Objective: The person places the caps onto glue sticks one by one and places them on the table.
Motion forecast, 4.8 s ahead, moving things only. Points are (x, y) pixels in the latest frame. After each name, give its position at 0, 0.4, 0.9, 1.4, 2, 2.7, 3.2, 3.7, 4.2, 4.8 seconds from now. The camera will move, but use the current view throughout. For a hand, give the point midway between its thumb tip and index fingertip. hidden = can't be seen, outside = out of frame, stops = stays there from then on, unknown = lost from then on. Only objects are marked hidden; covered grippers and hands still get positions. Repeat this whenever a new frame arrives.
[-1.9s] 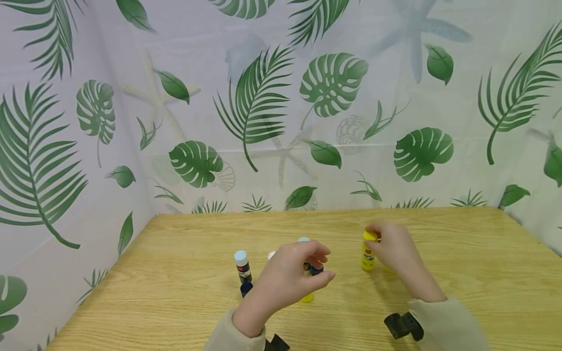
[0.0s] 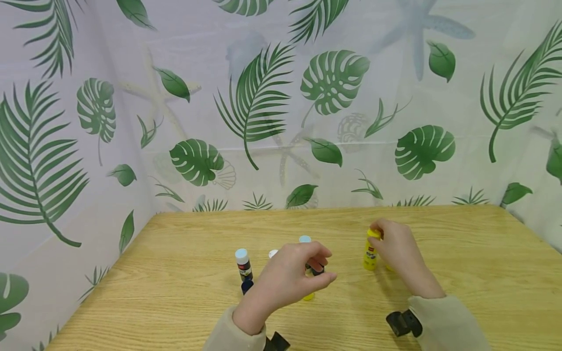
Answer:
yellow glue stick: hidden hidden (300, 270) (300, 270) (300, 270) (299, 272) (301, 273) (300, 273) (301, 260) (296, 249)
left hand: (339, 260) (337, 259) (330, 254) (313, 245) (312, 252) (309, 256) (309, 257) (309, 257) (312, 244) (309, 227)
right hand: (371, 229) (371, 227) (369, 221) (357, 236) (354, 238) stops

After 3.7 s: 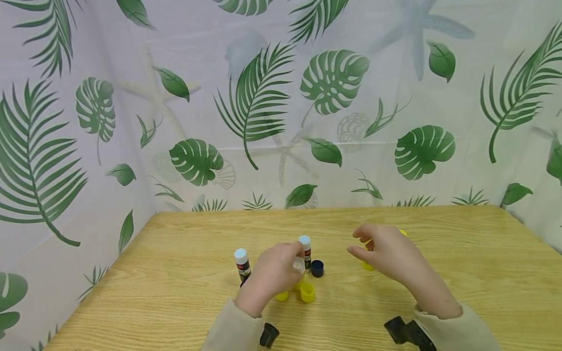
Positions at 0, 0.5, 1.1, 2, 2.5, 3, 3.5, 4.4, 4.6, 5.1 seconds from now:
yellow glue stick: (299, 273) (300, 260) (295, 249) (297, 245) (301, 245) (307, 252) (310, 259) stops
yellow glue stick cap: (308, 293) (308, 293) (308, 293) (308, 293) (308, 293) (310, 296) (315, 300) (317, 306) (317, 306) (321, 296)
left hand: (308, 257) (311, 244) (308, 227) (313, 237) (317, 237) (323, 245) (319, 255) stops

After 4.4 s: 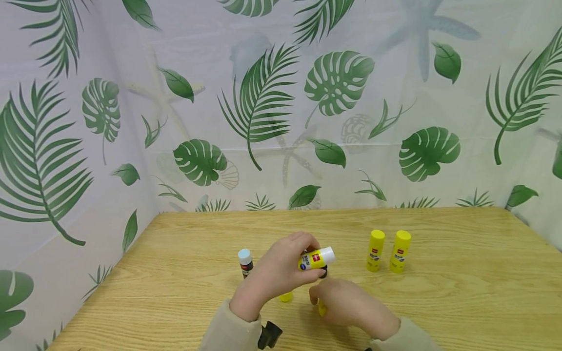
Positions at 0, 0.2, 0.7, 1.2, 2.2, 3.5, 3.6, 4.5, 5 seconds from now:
yellow glue stick cap: (321, 307) (322, 307) (326, 298) (334, 281) (340, 260) (336, 256) stops
right hand: (326, 300) (327, 300) (330, 287) (334, 272) (335, 254) (341, 251) stops

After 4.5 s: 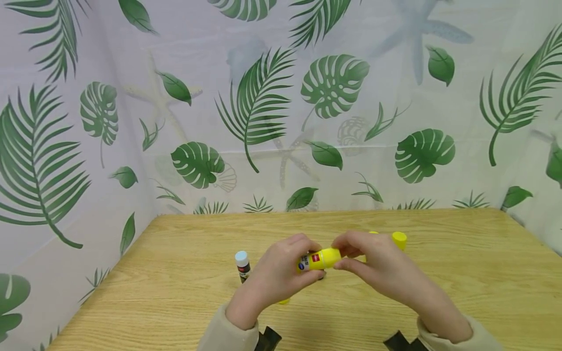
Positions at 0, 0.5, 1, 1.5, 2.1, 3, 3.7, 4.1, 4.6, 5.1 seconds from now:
yellow glue stick: (314, 260) (314, 259) (315, 257) (312, 242) (318, 246) (341, 244) (342, 254) stops
yellow glue stick cap: (331, 256) (330, 256) (331, 253) (329, 235) (333, 233) (344, 230) (343, 239) stops
left hand: (329, 257) (329, 257) (330, 254) (326, 238) (329, 242) (322, 254) stops
right hand: (337, 253) (336, 251) (337, 247) (335, 231) (332, 228) (343, 226) (342, 234) (343, 234) (344, 234) (349, 223)

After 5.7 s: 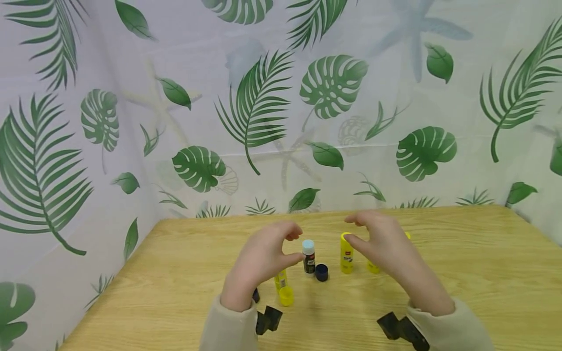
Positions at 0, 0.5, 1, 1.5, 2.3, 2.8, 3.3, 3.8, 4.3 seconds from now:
dark blue glue stick: (309, 257) (309, 257) (309, 257) (309, 257) (309, 258) (308, 257) (304, 238) (295, 225) (296, 226)
left hand: (312, 240) (318, 228) (317, 230) (318, 236) (319, 245) (318, 244) (314, 224) (304, 209) (304, 213)
right hand: (349, 225) (346, 227) (343, 229) (343, 231) (343, 231) (343, 231) (342, 230) (339, 220) (330, 228)

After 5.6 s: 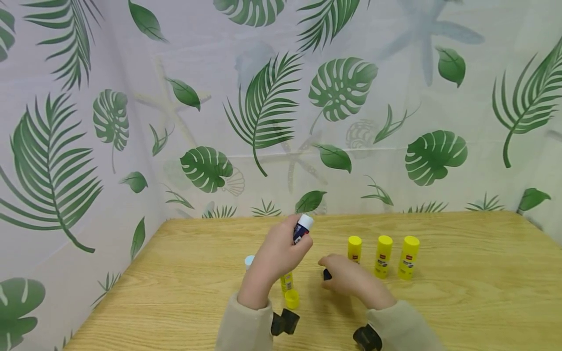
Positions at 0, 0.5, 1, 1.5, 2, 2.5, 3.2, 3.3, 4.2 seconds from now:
dark blue glue stick: (300, 231) (304, 238) (308, 241) (308, 231) (307, 235) (310, 235) (314, 236) (314, 237) (320, 245)
dark blue glue stick cap: (327, 275) (327, 278) (328, 281) (328, 284) (329, 266) (339, 244) (345, 235) (345, 235) (348, 242)
left hand: (313, 227) (315, 233) (320, 238) (319, 223) (321, 231) (321, 234) (326, 232) (327, 234) (332, 242)
right hand: (326, 268) (326, 273) (330, 276) (332, 278) (330, 261) (336, 240) (341, 231) (342, 232) (347, 240)

